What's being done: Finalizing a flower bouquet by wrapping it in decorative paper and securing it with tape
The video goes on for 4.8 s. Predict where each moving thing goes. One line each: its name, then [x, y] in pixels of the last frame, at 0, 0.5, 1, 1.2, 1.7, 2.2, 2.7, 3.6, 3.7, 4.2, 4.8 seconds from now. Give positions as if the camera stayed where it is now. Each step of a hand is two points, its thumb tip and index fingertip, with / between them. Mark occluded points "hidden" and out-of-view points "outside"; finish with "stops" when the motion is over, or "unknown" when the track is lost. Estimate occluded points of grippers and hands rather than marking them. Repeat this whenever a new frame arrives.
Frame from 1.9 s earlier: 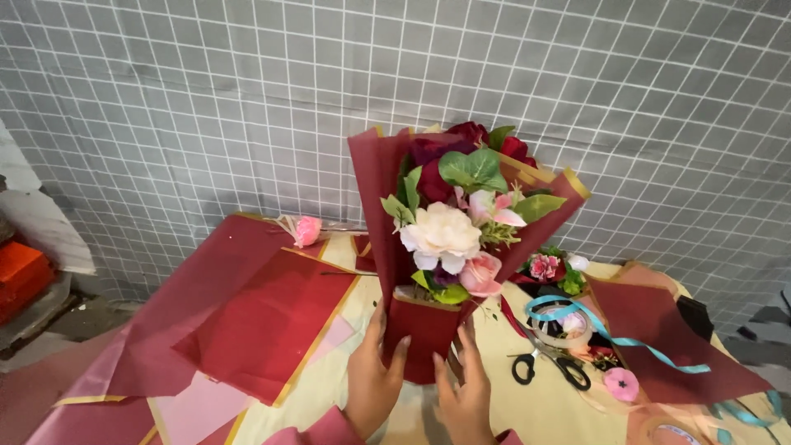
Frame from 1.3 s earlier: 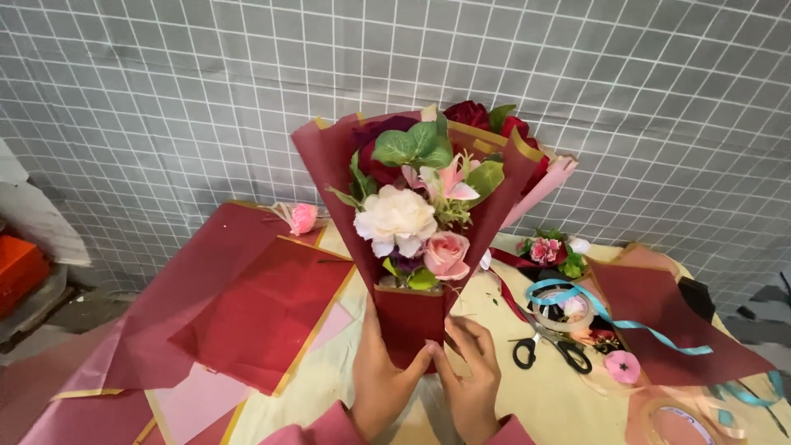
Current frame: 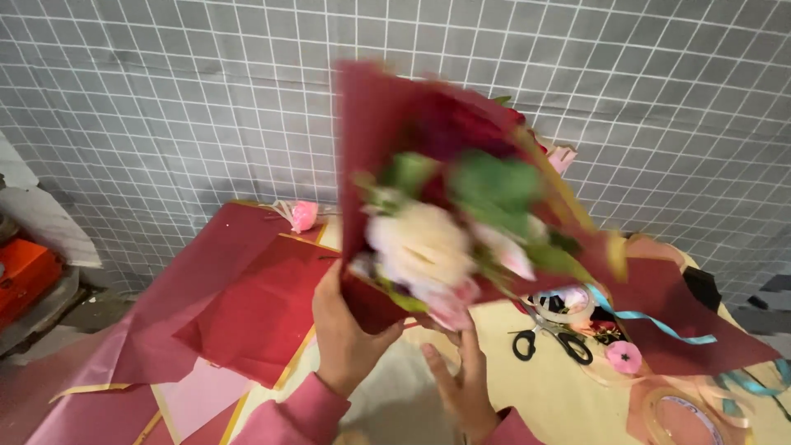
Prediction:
flower arrangement in red wrapped base: [420, 253] [480, 307] [445, 281] [435, 275] [389, 223] [269, 194] [287, 198] [451, 256] [458, 261] [471, 269] [458, 258]
pleated maroon wrapping paper fan: [414, 161] [480, 249] [445, 235] [431, 228] [354, 171] [231, 199] [249, 210] [486, 282] [493, 287] [503, 277] [495, 290]
left hand: [402, 320]/[340, 262] [405, 325]/[395, 281] [371, 288]/[365, 256] [361, 288]/[355, 253] [349, 281]/[301, 238] [324, 264]/[245, 259] [338, 270]/[260, 260] [431, 345]/[391, 278] [435, 351]/[396, 280] [437, 358]/[401, 282] [430, 349]/[400, 275]
right hand: [424, 345]/[436, 307] [450, 342]/[457, 322] [516, 307]/[531, 319] [542, 296]/[543, 290] [548, 292]/[545, 288] [530, 293]/[528, 290] [515, 298]/[515, 293] [461, 337]/[453, 314] [463, 334]/[450, 306] [463, 337]/[462, 319] [488, 335]/[476, 318]

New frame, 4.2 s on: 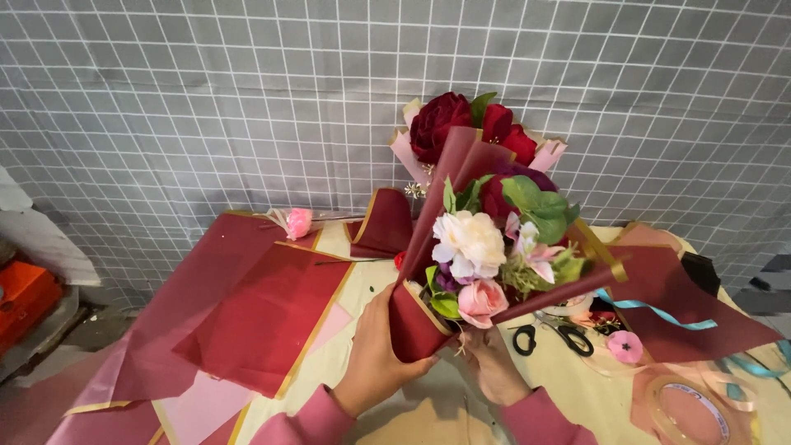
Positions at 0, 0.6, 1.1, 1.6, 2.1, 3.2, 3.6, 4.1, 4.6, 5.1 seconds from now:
flower arrangement in red wrapped base: [467, 266] [453, 255] [470, 271] [476, 281] [428, 249] [367, 214] [378, 183] [354, 166] stops
pleated maroon wrapping paper fan: [501, 272] [492, 286] [501, 281] [476, 226] [415, 193] [326, 204] [346, 178] [325, 161] stops
left hand: [438, 358]/[398, 283] [430, 348]/[396, 275] [425, 357]/[399, 280] [413, 348]/[392, 275] [387, 316]/[351, 254] [395, 271]/[328, 263] [409, 231]/[352, 230] [381, 216]/[329, 211] stops
right hand: [464, 334]/[463, 316] [489, 332]/[476, 315] [490, 326]/[477, 298] [512, 319]/[494, 296] [541, 300]/[495, 263] [416, 325]/[427, 283] [426, 326]/[444, 278] [424, 317]/[441, 275] stops

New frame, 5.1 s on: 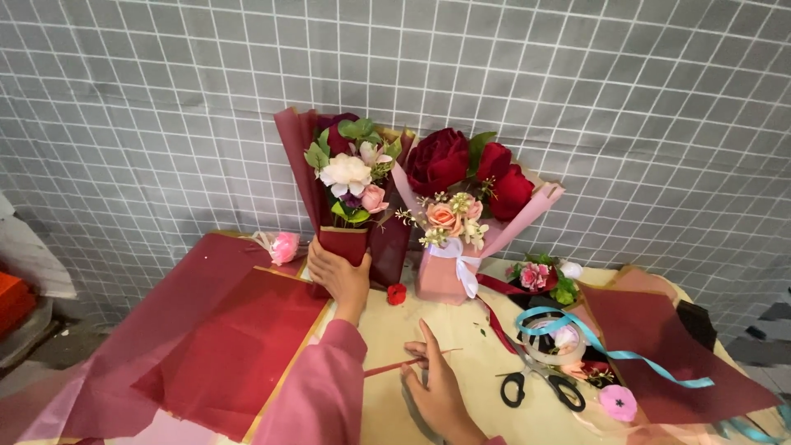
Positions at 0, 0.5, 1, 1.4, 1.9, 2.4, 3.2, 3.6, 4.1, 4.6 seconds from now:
flower arrangement in red wrapped base: [349, 198] [337, 203] [390, 262] [416, 290] [421, 290] [414, 294] [367, 342] [272, 276] [248, 294] [210, 303]
pleated maroon wrapping paper fan: [316, 188] [303, 194] [344, 230] [373, 253] [377, 278] [374, 283] [444, 288] [457, 290] [452, 297] [392, 364]
folded maroon gold-edged paper sheet: hidden hidden hidden hidden hidden hidden [474, 274] [483, 283] [476, 293] [417, 339]
left hand: [367, 251]/[313, 240] [365, 252]/[306, 248] [407, 333]/[334, 307] [424, 371]/[352, 332] [415, 373]/[371, 328] [405, 360]/[374, 319] [411, 356]/[354, 329] [320, 321]/[242, 276] [291, 329]/[232, 290] [272, 336]/[220, 298]
right hand: [404, 366]/[422, 321] [409, 362]/[425, 315] [414, 377]/[415, 329] [405, 370]/[430, 332] [431, 351]/[436, 327] [451, 350]/[448, 328] [447, 344]/[457, 327] [497, 337]/[505, 321] [500, 354]/[501, 336] [463, 384]/[470, 348]

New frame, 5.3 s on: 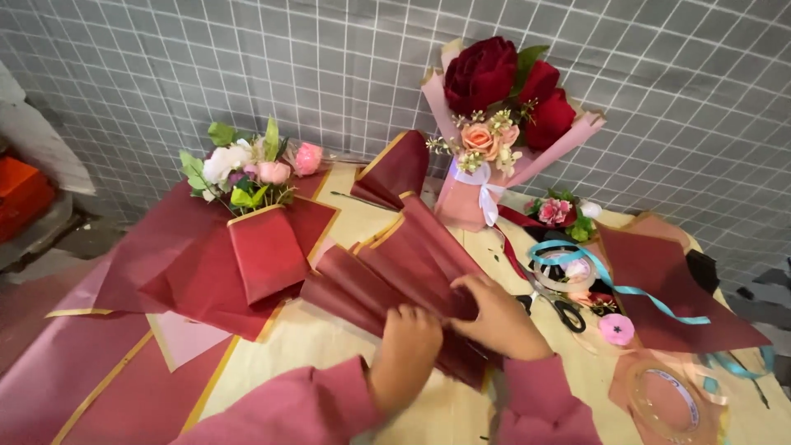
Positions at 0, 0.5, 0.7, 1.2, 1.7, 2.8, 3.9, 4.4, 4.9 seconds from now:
pleated maroon wrapping paper fan: [402, 287] [406, 291] [408, 292] [411, 291] [417, 303] [418, 304] [399, 294] [402, 305] [395, 315]
folded maroon gold-edged paper sheet: [426, 272] [434, 267] [435, 269] [435, 267] [447, 278] [447, 280] [418, 291] [435, 284] [401, 327]
left hand: [423, 330]/[422, 329] [440, 345]/[449, 296] [443, 352]/[444, 294] [442, 354]/[443, 298] [460, 376]/[452, 313] [462, 378]/[455, 314] [432, 343]/[429, 288] [416, 287]/[411, 283] [382, 315]/[407, 308]
right hand: [446, 322]/[451, 290] [475, 294]/[461, 289] [471, 286]/[459, 279] [475, 285]/[464, 282] [450, 297]/[443, 261] [444, 277]/[440, 270] [464, 344]/[445, 323] [458, 275]/[438, 260] [460, 290]/[479, 257]

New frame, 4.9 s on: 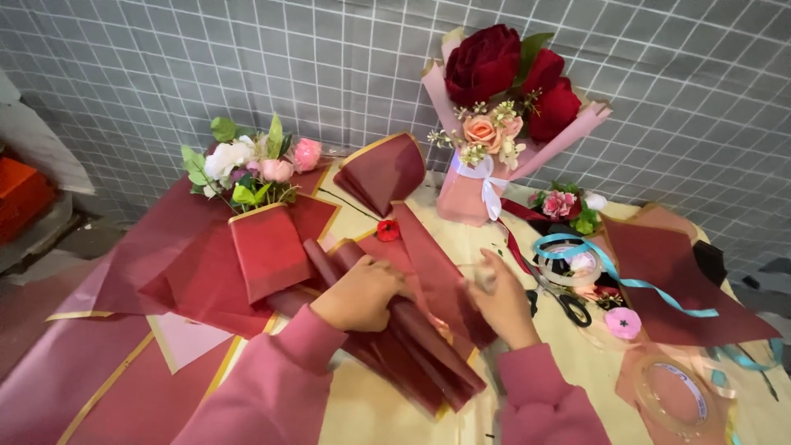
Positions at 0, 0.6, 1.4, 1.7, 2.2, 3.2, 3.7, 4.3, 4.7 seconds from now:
pleated maroon wrapping paper fan: [395, 311] [416, 320] [410, 300] [408, 303] [411, 301] [411, 304] [406, 303] [403, 304] [401, 311]
folded maroon gold-edged paper sheet: [402, 324] [415, 351] [423, 283] [434, 275] [436, 273] [440, 274] [443, 265] [516, 262] [474, 278]
left hand: [382, 312]/[407, 305] [395, 320]/[425, 317] [418, 338]/[402, 330] [419, 349]/[414, 313] [429, 353]/[461, 317] [425, 354]/[451, 327] [421, 350]/[459, 325] [437, 347]/[455, 324] [462, 364]/[478, 332]
right hand: [461, 285]/[481, 252] [479, 310]/[480, 299] [450, 346]/[456, 325] [472, 307]/[470, 295] [473, 306]/[481, 297] [442, 293]/[443, 265] [455, 261]/[461, 257] [532, 247]/[530, 240] [483, 308]/[481, 294]

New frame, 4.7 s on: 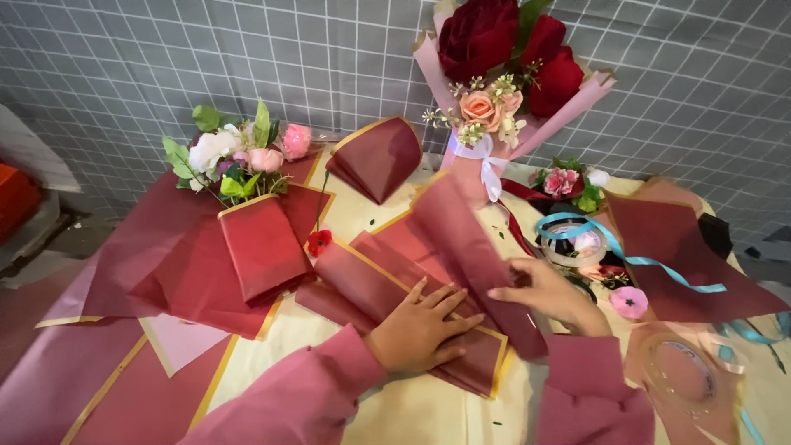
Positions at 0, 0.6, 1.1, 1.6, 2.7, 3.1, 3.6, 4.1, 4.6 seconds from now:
folded maroon gold-edged paper sheet: [476, 262] [556, 222] [475, 198] [415, 264] [447, 285] [443, 286] [433, 281] [429, 282] [425, 283]
left hand: [466, 350]/[482, 317] [467, 350]/[481, 318] [422, 248]/[436, 239] [385, 240]/[368, 221] [430, 327]/[395, 272] [433, 312]/[424, 249] [432, 318]/[418, 272] [428, 321]/[414, 274] [426, 323]/[411, 270]
right hand: [486, 293]/[483, 278] [558, 247]/[560, 234] [484, 266]/[483, 244] [417, 284]/[427, 256] [482, 285]/[484, 279] [482, 290]/[490, 289] [469, 295]/[469, 245] [463, 294]/[454, 265] [457, 292]/[450, 251]

